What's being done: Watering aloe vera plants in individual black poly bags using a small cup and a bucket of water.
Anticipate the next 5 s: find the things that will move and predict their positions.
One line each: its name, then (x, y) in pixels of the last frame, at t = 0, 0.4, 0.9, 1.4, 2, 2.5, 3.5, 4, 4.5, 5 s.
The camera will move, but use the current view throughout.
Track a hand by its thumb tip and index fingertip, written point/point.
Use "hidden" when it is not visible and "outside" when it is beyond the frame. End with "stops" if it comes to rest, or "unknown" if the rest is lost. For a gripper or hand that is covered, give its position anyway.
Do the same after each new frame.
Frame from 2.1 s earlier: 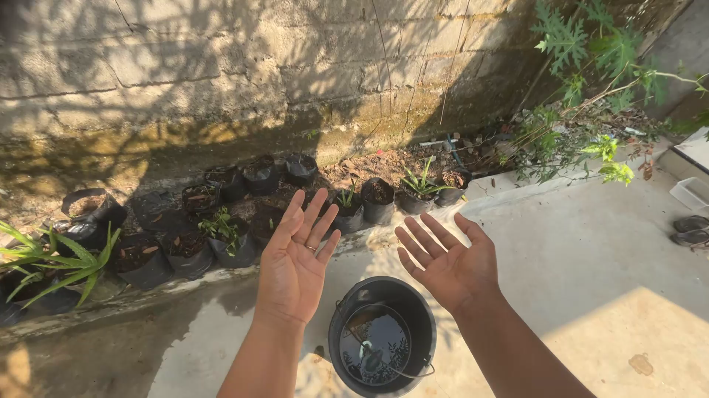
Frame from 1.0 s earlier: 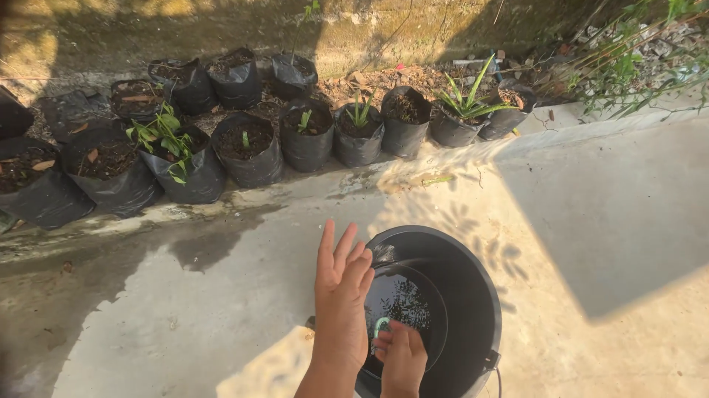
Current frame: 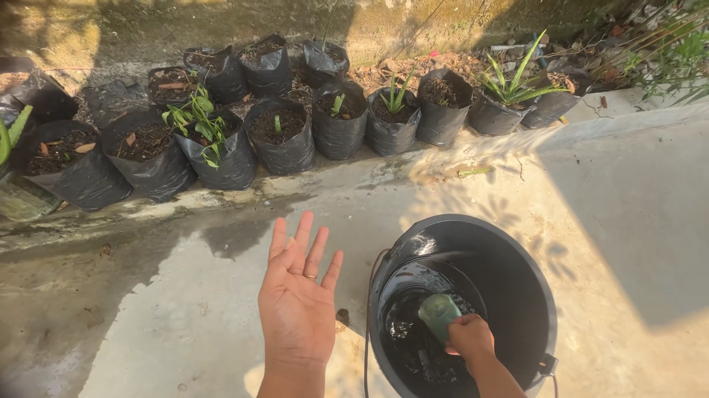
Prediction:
light green plastic cup: (440, 316) (476, 294) (658, 130) hidden hidden hidden outside outside outside outside
left hand: (286, 245)/(278, 218) (200, 190)/(223, 166) outside/(18, 117) unknown
right hand: (454, 335)/(459, 319) (482, 313)/(484, 327) (637, 185)/(620, 216) outside unknown

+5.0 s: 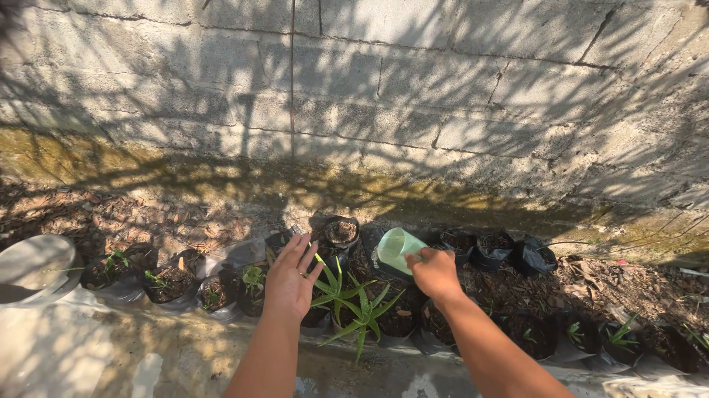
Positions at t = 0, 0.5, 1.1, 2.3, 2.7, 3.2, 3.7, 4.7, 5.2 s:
light green plastic cup: (400, 252) (387, 246) (373, 239) (356, 245) (357, 234) (360, 243) (375, 246) (402, 263) (405, 249)
left hand: (297, 246)/(298, 235) (265, 233)/(260, 223) (297, 218)/(294, 224) (286, 244)/(277, 231) (279, 239)/(271, 232) (281, 241)/(274, 231) (279, 239)/(275, 232) (295, 242)/(292, 230) (292, 243)/(290, 230)
right hand: (407, 257)/(411, 265) (408, 244)/(405, 259) (391, 241)/(390, 252) (365, 248)/(368, 256) (373, 230)/(369, 243) (368, 249)/(372, 253) (393, 245)/(388, 254) (417, 265)/(414, 271) (416, 253)/(419, 254)

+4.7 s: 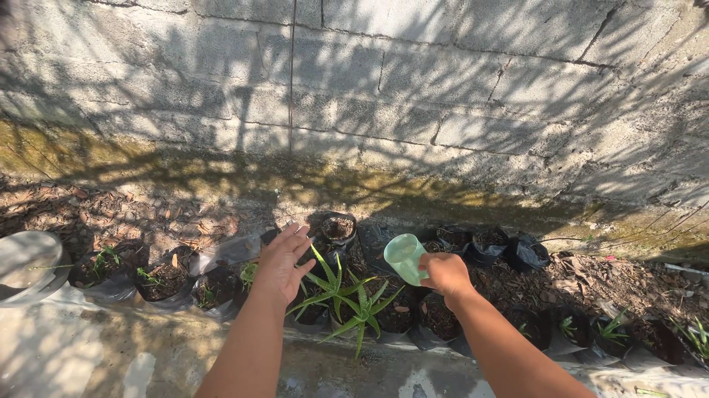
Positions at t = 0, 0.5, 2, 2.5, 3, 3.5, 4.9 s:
light green plastic cup: (407, 259) (410, 244) (294, 254) (235, 208) (321, 236) (429, 238) (593, 310)
left hand: (301, 237)/(297, 225) (299, 238)/(295, 225) (175, 270)/(174, 253) (128, 283)/(128, 268) (186, 256)/(187, 240) (323, 239)/(312, 225) (485, 279)/(470, 268)
right hand: (422, 261)/(418, 266) (421, 248)/(424, 250) (306, 249)/(301, 253) (240, 214)/(251, 210) (343, 237)/(337, 236) (456, 239)/(442, 244) (615, 307)/(603, 309)

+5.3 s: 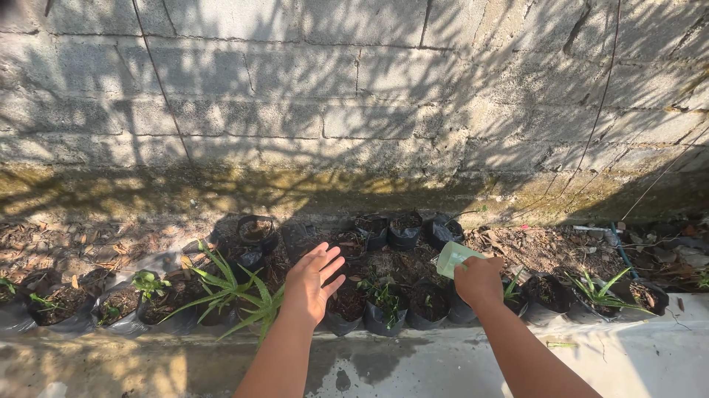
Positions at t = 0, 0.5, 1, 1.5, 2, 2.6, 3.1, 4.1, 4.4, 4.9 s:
light green plastic cup: (456, 261) (473, 270) (516, 275) (521, 281) (537, 266) (481, 240) (497, 226) outside outside outside
left hand: (322, 251)/(325, 245) (319, 251)/(323, 245) (331, 250)/(333, 244) (337, 250)/(341, 243) (346, 249)/(353, 241) (345, 240)/(348, 231) (340, 220)/(340, 204) (516, 347)/(480, 269) outside/(643, 348) outside/(615, 391)
right hand: (458, 269)/(465, 265) (492, 264)/(482, 269) (505, 279)/(513, 276) (534, 275)/(528, 274) (516, 282)/(519, 275) (502, 234)/(494, 238) (534, 230)/(513, 232) outside outside outside

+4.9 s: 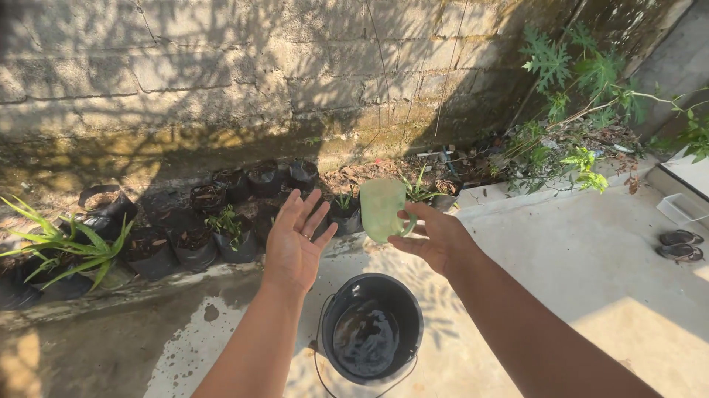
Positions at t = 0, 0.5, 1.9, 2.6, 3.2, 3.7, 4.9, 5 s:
light green plastic cup: (383, 210) (368, 287) (362, 288) (476, 184) (528, 134) (495, 129) (423, 163) (424, 165)
left hand: (295, 202)/(296, 190) (307, 265)/(308, 252) (311, 268)/(305, 255) (396, 170)/(387, 166) (444, 122)/(435, 121) (436, 116)/(427, 116) (393, 171)/(380, 164) (393, 175)/(382, 168)
right hand: (412, 201)/(405, 208) (380, 284)/(376, 290) (380, 290)/(374, 295) (500, 190)/(491, 195) (553, 134)/(544, 141) (516, 129)/(514, 136) (436, 158)/(434, 163) (436, 159)/(434, 164)

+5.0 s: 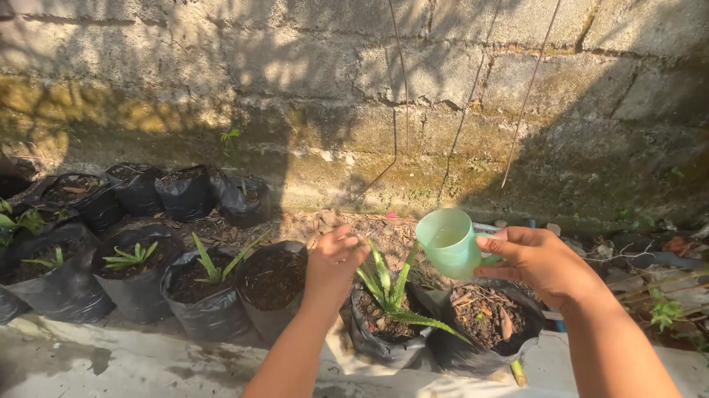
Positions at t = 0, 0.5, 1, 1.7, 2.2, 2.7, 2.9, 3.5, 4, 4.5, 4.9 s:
light green plastic cup: (450, 243) (448, 250) (455, 252) (469, 258) (469, 266) (463, 264) (466, 266) (443, 257) (435, 247) (438, 248) (445, 252)
left hand: (366, 250)/(350, 228) (401, 282)/(396, 276) (397, 269)/(394, 270) (423, 309)/(421, 305) (406, 298)/(433, 296) (390, 300)/(415, 299) (400, 303)/(418, 301) (351, 275)/(347, 271) (359, 304)/(337, 291) (350, 308)/(342, 296) (357, 287)/(347, 288)
right hand: (486, 237)/(480, 248) (463, 255)/(476, 252) (492, 245)/(494, 252) (498, 254)/(503, 257) (489, 265)/(496, 261) (490, 258)/(495, 263) (493, 260)/(498, 262) (472, 251)/(475, 253) (463, 239)/(470, 244) (468, 242)/(474, 247) (479, 246)/(484, 252)

